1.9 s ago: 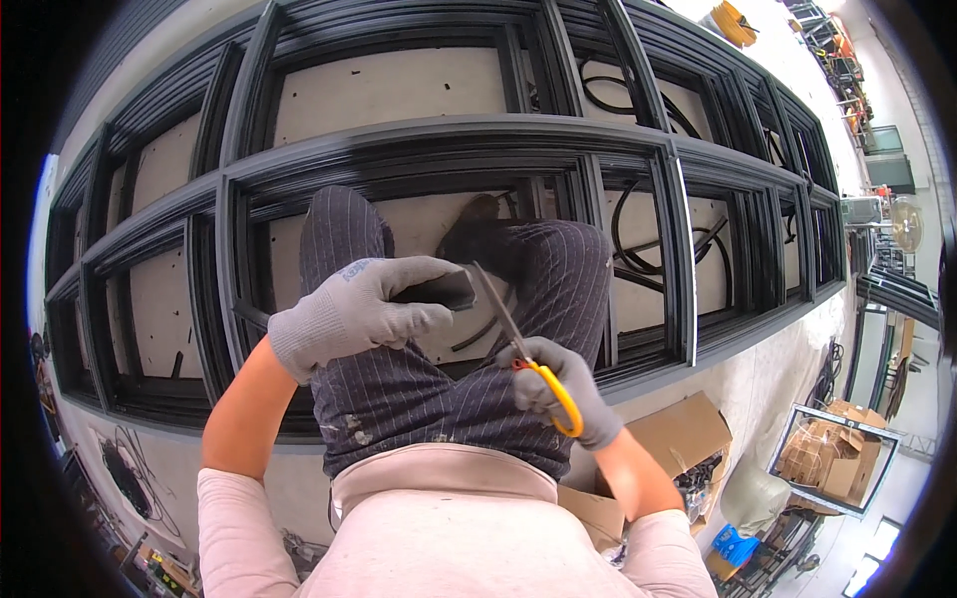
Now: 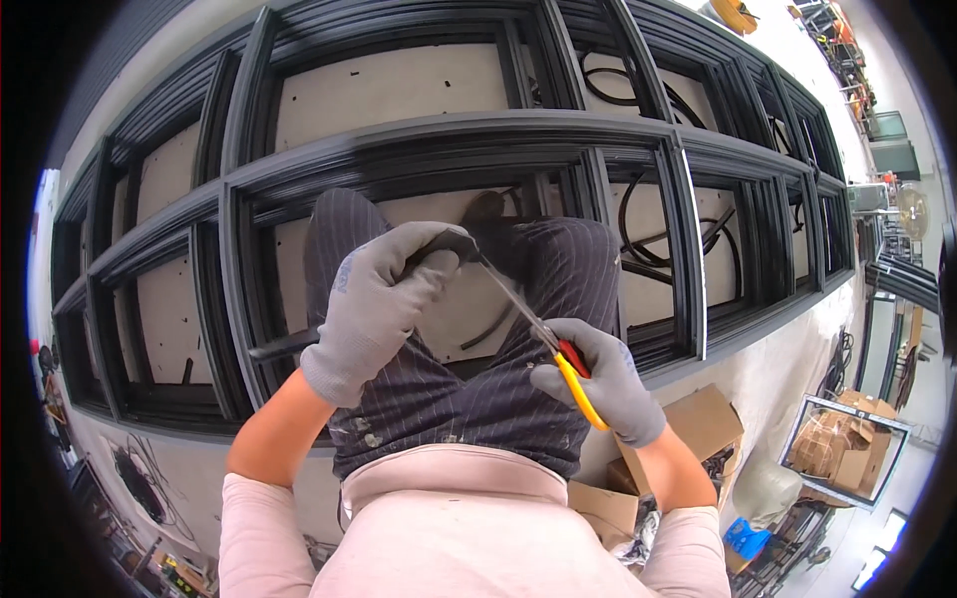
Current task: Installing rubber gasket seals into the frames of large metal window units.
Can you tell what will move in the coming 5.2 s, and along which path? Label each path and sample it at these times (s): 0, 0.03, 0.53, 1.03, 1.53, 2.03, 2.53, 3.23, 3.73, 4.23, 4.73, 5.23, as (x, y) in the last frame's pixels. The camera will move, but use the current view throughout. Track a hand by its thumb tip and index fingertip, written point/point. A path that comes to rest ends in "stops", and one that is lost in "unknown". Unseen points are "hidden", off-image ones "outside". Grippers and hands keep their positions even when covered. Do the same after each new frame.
scissors with yellow and orange handles: (547, 338) (543, 336) (530, 332) (526, 331) (561, 264) (511, 295) (592, 363) (576, 356) (582, 349) (582, 356) (586, 359) (534, 348)
black rubber gasket strip: (419, 260) (419, 260) (418, 257) (431, 242) (460, 295) (483, 271) (416, 295) (425, 330) (429, 318) (436, 331) (429, 283) (425, 279)
left hand: (453, 266)/(464, 249) (452, 262)/(463, 246) (449, 260)/(455, 238) (446, 252)/(455, 247) (474, 303)/(477, 308) (503, 235)/(512, 228) (428, 308)/(432, 301) (429, 351)/(438, 336) (428, 337)/(442, 326) (434, 349)/(442, 338) (444, 303)/(451, 297) (442, 266)/(447, 268)
right hand: (537, 380)/(545, 343) (530, 377)/(539, 340) (508, 363)/(518, 334) (511, 350)/(519, 328) (524, 306)/(525, 259) (466, 331)/(488, 283) (585, 415)/(574, 368) (583, 413)/(574, 361) (586, 407)/(582, 352) (589, 409)/(581, 361) (572, 407)/(566, 369) (522, 391)/(521, 351)

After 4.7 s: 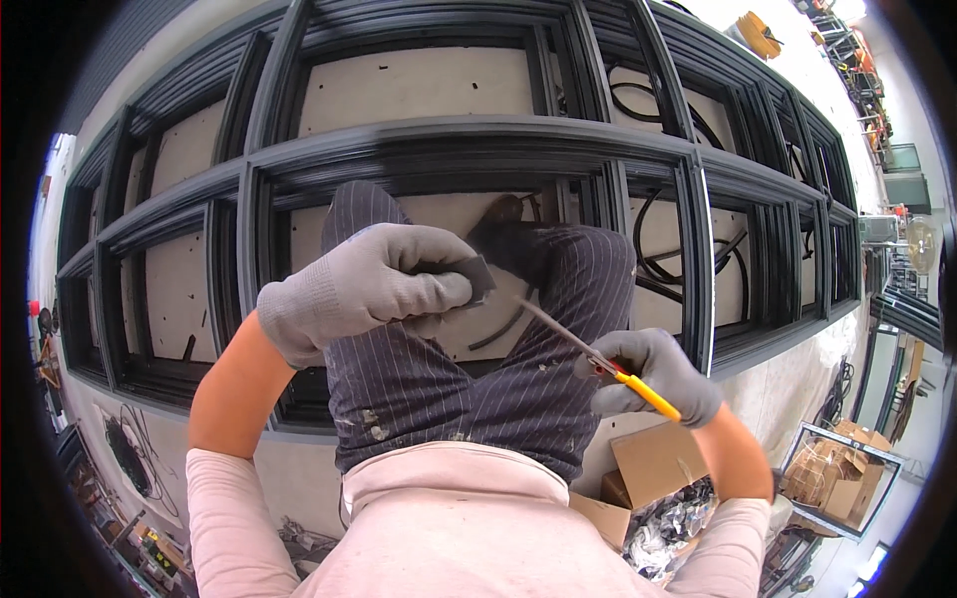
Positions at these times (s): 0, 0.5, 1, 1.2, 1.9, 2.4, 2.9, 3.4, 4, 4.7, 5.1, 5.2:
scissors with yellow and orange handles: (603, 363) (550, 351) (533, 353) (617, 294) (686, 111) (505, 328) (476, 392) (474, 393) (473, 393) (508, 396) stops
black rubber gasket strip: (458, 277) (454, 272) (451, 284) (451, 296) (553, 196) (381, 215) (365, 207) (362, 208) (366, 209) (406, 221) (421, 226) (426, 225)
left hand: (472, 297)/(478, 292) (473, 261)/(476, 263) (475, 256)/(482, 262) (483, 261)/(493, 268) (464, 372)/(472, 349) (403, 245)/(420, 241) (389, 232)/(409, 228) (387, 228)/(408, 225) (394, 230)/(413, 224) (414, 268)/(436, 277) (432, 289)/(450, 300) (434, 291)/(454, 303)
right hand: (586, 410)/(582, 373) (537, 391)/(538, 352) (506, 389)/(523, 355) (573, 317)/(578, 295) (627, 102)/(624, 94) (500, 351)/(487, 331) (470, 417)/(459, 404) (466, 416)/(452, 400) (467, 418)/(454, 404) (505, 426)/(497, 413) (503, 433)/(500, 411) (508, 432)/(506, 407)

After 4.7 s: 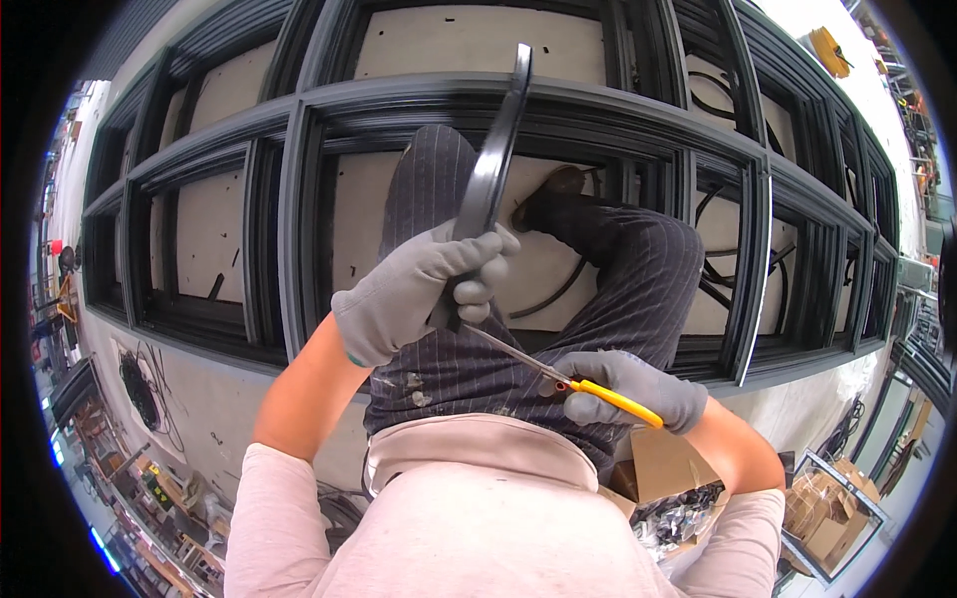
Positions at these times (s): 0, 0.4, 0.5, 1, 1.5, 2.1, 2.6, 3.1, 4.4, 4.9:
scissors with yellow and orange handles: (561, 378) (560, 380) (565, 380) (577, 387) (587, 423) (715, 382) (748, 372) (751, 364) stops
black rubber gasket strip: (487, 179) (502, 188) (508, 188) (543, 214) (548, 207) (579, 177) (728, 232) (733, 205) (718, 260) (716, 264)
left hand: (491, 233)/(512, 245) (507, 258)/(522, 272) (509, 260)/(527, 276) (533, 270)/(559, 291) (539, 255)/(563, 281) (553, 255)/(559, 241) (643, 213)/(667, 197) (737, 128)/(729, 111) (742, 223)/(739, 227) (731, 269)/(723, 274)
right hand: (561, 413)/(548, 394) (555, 419)/(550, 392) (561, 419)/(557, 390) (576, 431)/(568, 396) (592, 462)/(578, 426) (710, 384)/(714, 393) (758, 354)/(790, 350) (727, 218)/(719, 212) (742, 195)/(756, 202) (740, 187)/(756, 197)

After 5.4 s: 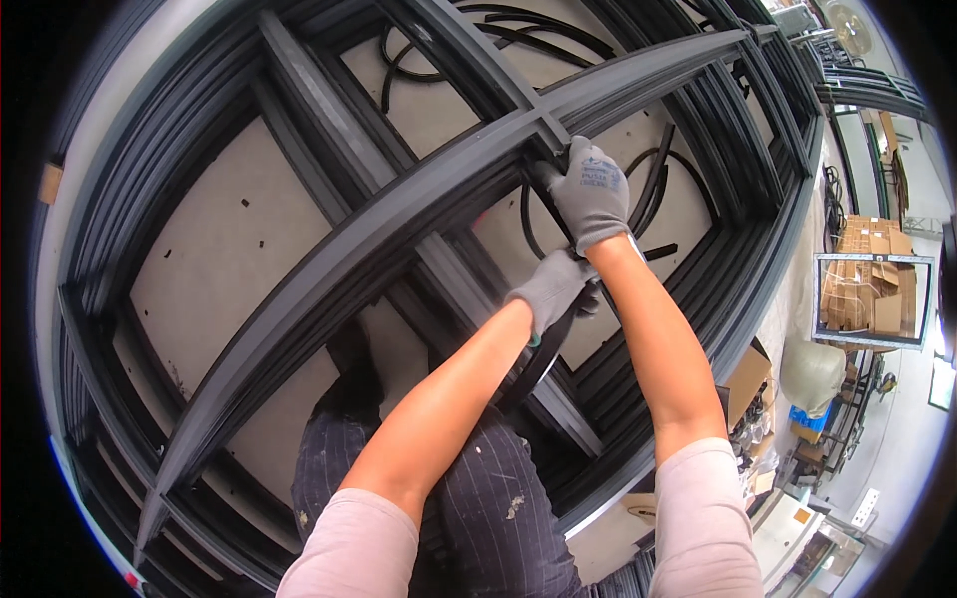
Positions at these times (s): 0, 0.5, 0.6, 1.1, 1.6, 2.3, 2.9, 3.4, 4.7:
scissors with yellow and orange handles: (684, 437) (684, 437) (684, 437) (684, 437) (684, 437) (675, 402) (668, 403) (673, 414) (703, 388)
black rubber gasket strip: (561, 321) (579, 313) (573, 313) (578, 306) (612, 340) (604, 323) (602, 331) (613, 338) (565, 322)
left hand: (587, 258)/(588, 266) (603, 258)/(603, 264) (597, 270)/(592, 272) (576, 336)/(590, 331) (622, 320)/(615, 336) (625, 332)/(617, 339) (614, 368)/(620, 365) (635, 370)/(643, 366) (607, 354)/(613, 352)
right hand: (531, 169)/(563, 155) (549, 193)/(578, 178) (547, 199)/(574, 180) (540, 191)/(570, 180) (664, 367)/(687, 349) (648, 428)/(679, 409) (639, 427)/(664, 411) (651, 432)/(671, 420) (630, 367)/(612, 358)

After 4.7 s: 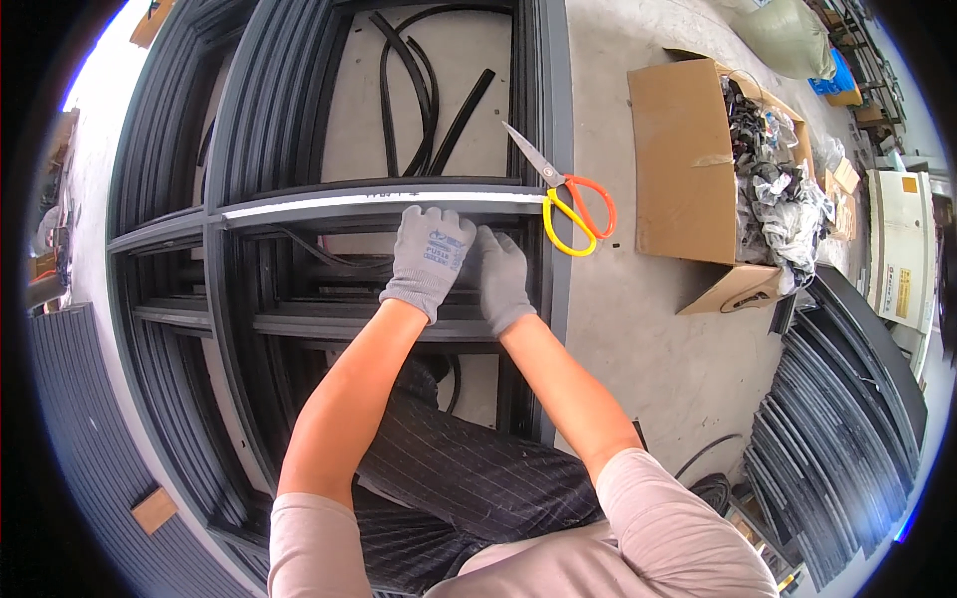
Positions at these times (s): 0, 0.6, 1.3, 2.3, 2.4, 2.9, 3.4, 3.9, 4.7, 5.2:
black rubber gasket strip: (374, 263) (373, 261) (362, 245) (391, 241) (389, 242) (394, 242) (368, 234) (368, 226) (365, 219) (370, 219)
left hand: (448, 240)/(453, 232) (450, 237)/(455, 225) (452, 217)/(453, 202) (509, 225)/(505, 190) (511, 224)/(507, 188) (520, 223)/(513, 192) (321, 222)/(326, 235) (342, 222)/(341, 222) (346, 211)/(345, 211) (349, 210)/(349, 210)
right hand: (481, 228)/(474, 231) (484, 226)/(478, 225) (499, 217)/(488, 221) (505, 339)/(498, 318) (503, 339)/(498, 318) (505, 335)/(503, 322) (466, 292)/(470, 285) (436, 216)/(426, 225) (436, 212)/(425, 213) (438, 208)/(426, 212)

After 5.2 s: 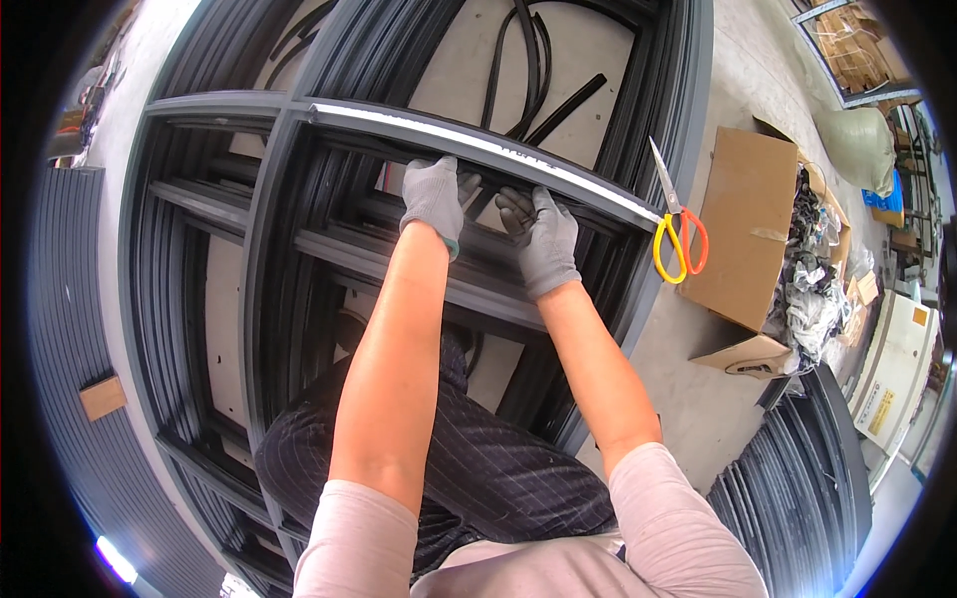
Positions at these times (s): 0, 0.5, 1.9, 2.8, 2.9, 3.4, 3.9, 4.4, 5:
black rubber gasket strip: (467, 172) (465, 171) (451, 169) (433, 158) (428, 161) (428, 167) (466, 175) stops
left hand: (453, 155)/(450, 155) (473, 166)/(472, 167) (412, 150)/(403, 153) (408, 135)/(407, 139) (394, 135)/(393, 138) (316, 172)/(315, 166) (246, 307)/(252, 285) (279, 334)/(288, 320) (301, 330)/(311, 320)
right hand: (543, 189)/(526, 187) (542, 188)/(528, 198) (512, 184)/(529, 152) (457, 156)/(468, 133) (454, 158)/(465, 133) (404, 138)/(413, 119) (439, 153)/(430, 116) (586, 194)/(597, 165) (483, 168)/(508, 143)

